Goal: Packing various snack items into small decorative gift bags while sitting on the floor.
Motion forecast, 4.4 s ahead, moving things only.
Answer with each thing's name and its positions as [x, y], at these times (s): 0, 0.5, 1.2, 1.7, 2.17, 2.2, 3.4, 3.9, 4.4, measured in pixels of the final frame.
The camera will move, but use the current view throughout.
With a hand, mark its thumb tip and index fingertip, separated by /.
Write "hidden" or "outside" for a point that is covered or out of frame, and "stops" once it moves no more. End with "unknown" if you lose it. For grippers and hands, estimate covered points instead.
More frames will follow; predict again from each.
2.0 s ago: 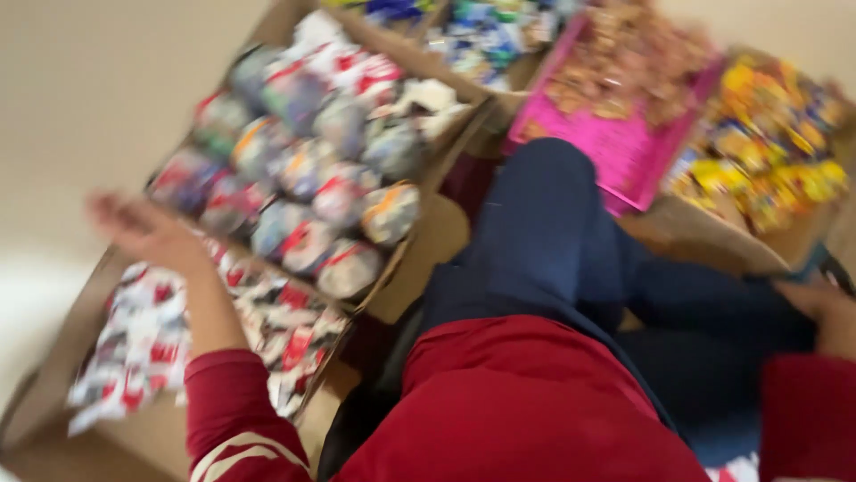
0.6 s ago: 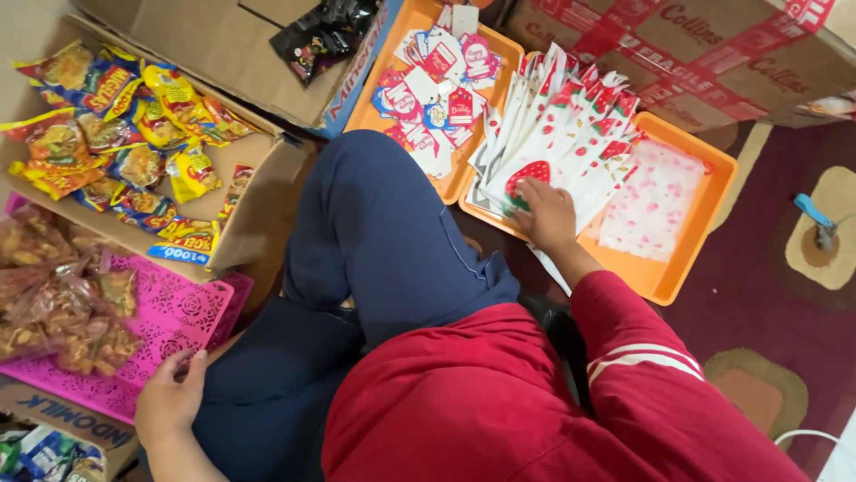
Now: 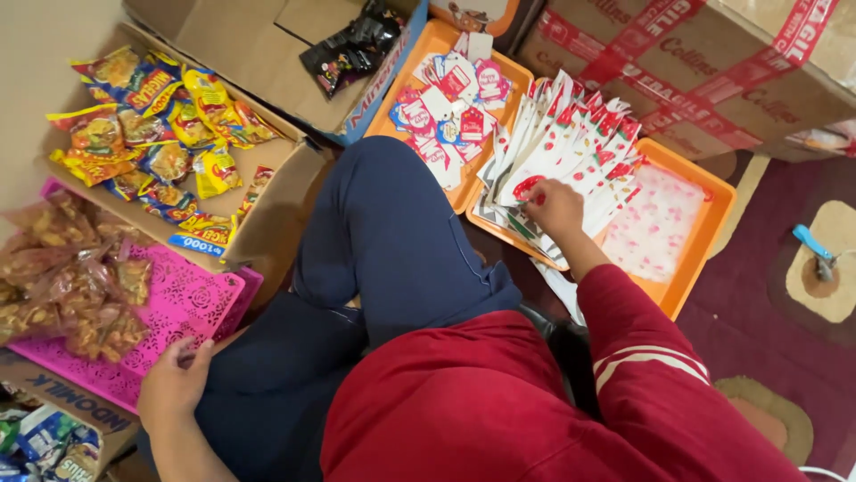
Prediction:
white strawberry-print gift bag: [534, 185] [353, 207] [233, 325] [248, 344] [247, 371] [248, 370] [203, 372] [195, 372] [240, 354]
left hand: [208, 340]/[195, 342] [272, 270]/[277, 243] [222, 316]/[209, 316] [246, 318]/[227, 324] [252, 333]/[240, 330] [255, 333]/[239, 332] [189, 349]/[194, 350] [208, 390]/[188, 388] [211, 379]/[150, 394]
right hand: [531, 202]/[530, 201] [366, 249]/[371, 251] [252, 328]/[238, 338] [257, 380]/[255, 392] [222, 362]/[204, 341] [221, 359]/[205, 343] [214, 342]/[176, 336] [225, 315]/[184, 294] [250, 332]/[229, 328]

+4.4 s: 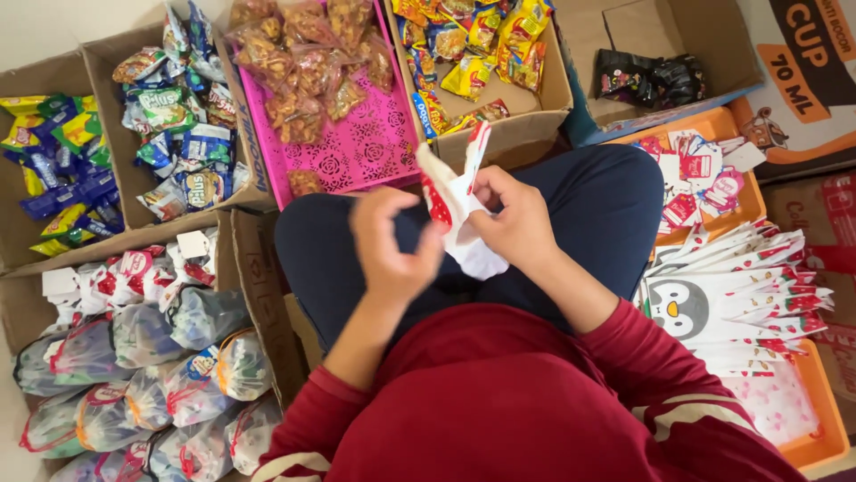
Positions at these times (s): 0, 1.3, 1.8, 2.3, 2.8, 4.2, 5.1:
white strawberry-print gift bag: [461, 221] [451, 232] [434, 206] [440, 180] [429, 196] [242, 201] [277, 229]
clear packet of brown snacks: [305, 182] [305, 182] [305, 182] [305, 182] [305, 182] [314, 183] [282, 242]
left hand: [447, 220]/[415, 192] [444, 214]/[420, 195] [391, 176]/[384, 145] [417, 181]/[399, 137] [410, 193]/[394, 148] [208, 237]/[202, 241] [244, 253]/[247, 260]
right hand: [473, 212]/[468, 196] [473, 188]/[481, 175] [453, 220]/[444, 217] [441, 191]/[467, 154] [447, 192]/[440, 188] [308, 192]/[320, 184] [275, 235]/[284, 237]

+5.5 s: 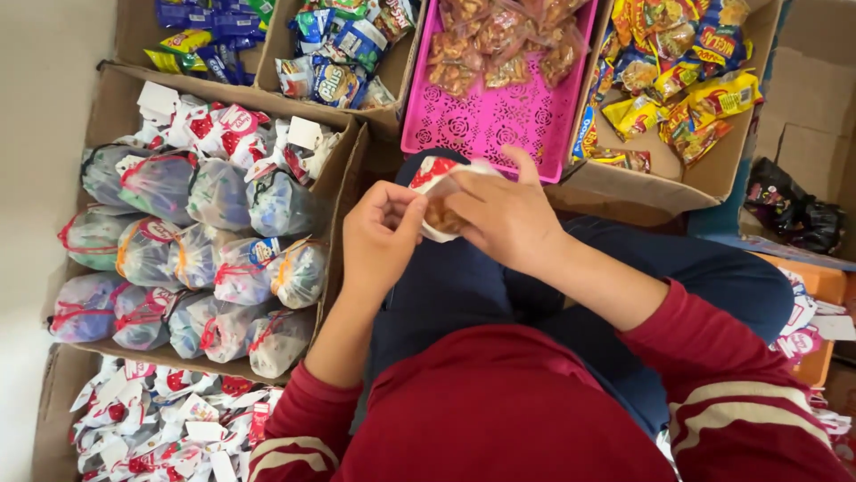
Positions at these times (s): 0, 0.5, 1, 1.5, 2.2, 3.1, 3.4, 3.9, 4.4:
white strawberry-print gift bag: [439, 195] [401, 152] [350, 152] [410, 159] [431, 179] [443, 189] [440, 184] [424, 155] [389, 111]
clear packet of brown snacks: [444, 214] [403, 173] [365, 171] [421, 176] hidden hidden [451, 191] [417, 166] [390, 126]
blue Pilus snack packet: [337, 84] [337, 84] [336, 84] [378, 24] [437, 172] [437, 169] [444, 170] hidden hidden
left hand: [420, 201]/[418, 201] [375, 167]/[374, 169] [325, 166]/[324, 172] [377, 166]/[372, 173] [410, 187]/[410, 184] [434, 211]/[440, 194] [440, 191]/[405, 186] [358, 141]/[362, 159] [281, 111]/[307, 120]
right hand: [453, 218]/[450, 201] [427, 165]/[401, 164] [348, 88]/[359, 73] [383, 53]/[379, 28] [442, 178]/[423, 163] [444, 178]/[444, 157] [451, 176]/[442, 158] [519, 70]/[493, 24] [437, 70]/[382, 63]

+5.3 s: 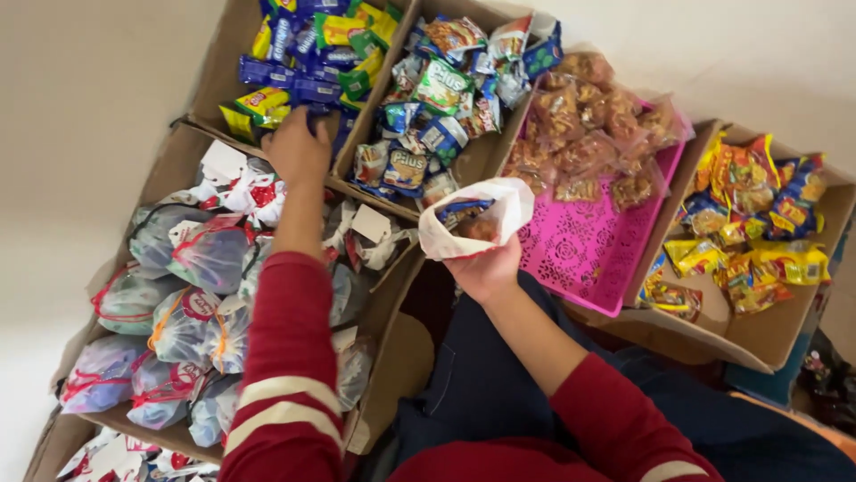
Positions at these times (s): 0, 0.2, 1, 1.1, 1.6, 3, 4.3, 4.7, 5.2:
white strawberry-print gift bag: [473, 220] [477, 234] [551, 341] [545, 347] [588, 431] outside outside outside outside
clear packet of brown snacks: [477, 228] [478, 245] hidden hidden hidden hidden hidden hidden hidden
dark blue snack bar: [318, 118] [326, 116] [548, 374] [541, 389] [569, 413] hidden hidden hidden hidden
small paper gift tag: hidden hidden hidden hidden hidden hidden [797, 446] outside outside
left hand: [320, 125]/[305, 110] [327, 136]/[325, 135] [519, 378]/[540, 369] [516, 388]/[541, 376] [559, 410]/[553, 411] outside outside outside outside
right hand: [496, 201]/[468, 206] [503, 217]/[472, 218] [558, 331]/[543, 341] [563, 351]/[548, 334] [623, 437]/[621, 430] outside [801, 451]/[797, 449] outside outside

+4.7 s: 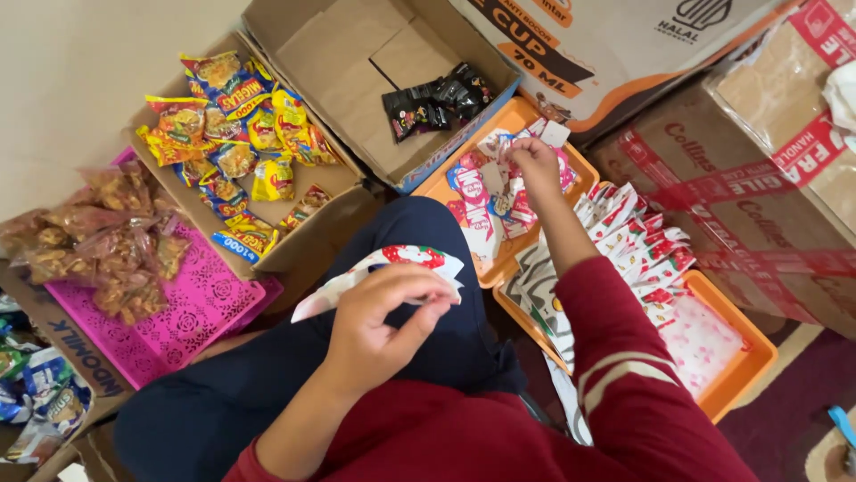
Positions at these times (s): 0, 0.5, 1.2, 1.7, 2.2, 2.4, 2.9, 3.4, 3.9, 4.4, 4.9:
white strawberry-print gift bag: [401, 268] [364, 314] [354, 355] [365, 347] [397, 324] [412, 324] [436, 321] [426, 313] [426, 311] [428, 282] [426, 280]
dark blue snack bar: hidden hidden hidden hidden [390, 315] [409, 322] hidden hidden hidden hidden hidden
small paper gift tag: [494, 177] [482, 239] [460, 323] hidden hidden hidden hidden hidden hidden hidden hidden
left hand: [449, 299]/[452, 297] [463, 315]/[452, 308] [445, 357]/[447, 355] [419, 396]/[422, 387] [364, 340]/[359, 283] [371, 332]/[394, 301] [432, 314]/[423, 290] [435, 310]/[426, 301] [424, 287]/[419, 288] [371, 240]/[382, 245] [437, 323]/[418, 262]
right hand: [509, 154]/[510, 151] [494, 312]/[502, 303] [464, 357]/[448, 355] [473, 355]/[457, 351] [438, 347]/[443, 307] [460, 336]/[454, 306] [448, 295]/[446, 283] [442, 302]/[433, 285] [435, 306]/[434, 290] [477, 336]/[471, 332] [466, 316]/[461, 313]

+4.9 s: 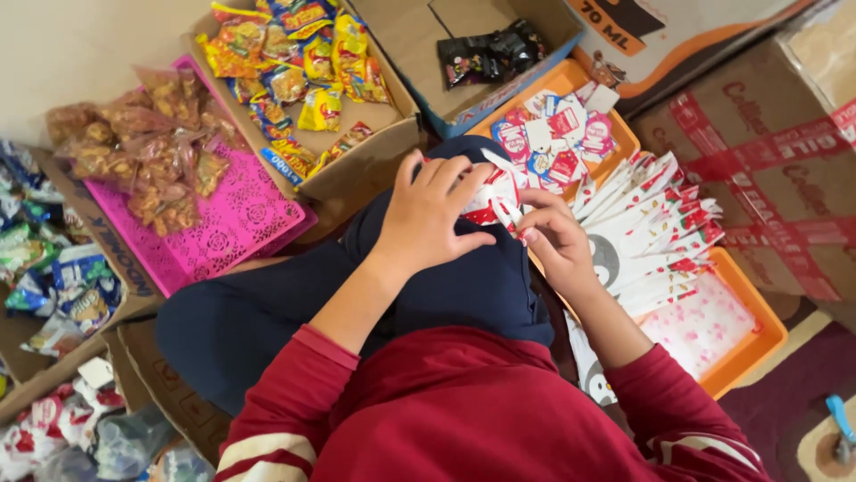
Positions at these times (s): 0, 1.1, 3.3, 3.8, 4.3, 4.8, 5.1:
white strawberry-print gift bag: [491, 191] outside hidden hidden hidden hidden hidden
white penguin-print gift bag: [602, 260] [602, 260] [602, 260] [602, 260] [602, 260] [609, 251] [606, 217]
left hand: [492, 238]/[489, 168] outside [135, 450]/[95, 452] [219, 269]/[212, 277] [193, 250]/[187, 263] [207, 250]/[199, 254] [293, 240]/[294, 239]
right hand: [525, 229]/[519, 229] [355, 131]/[360, 131] unknown

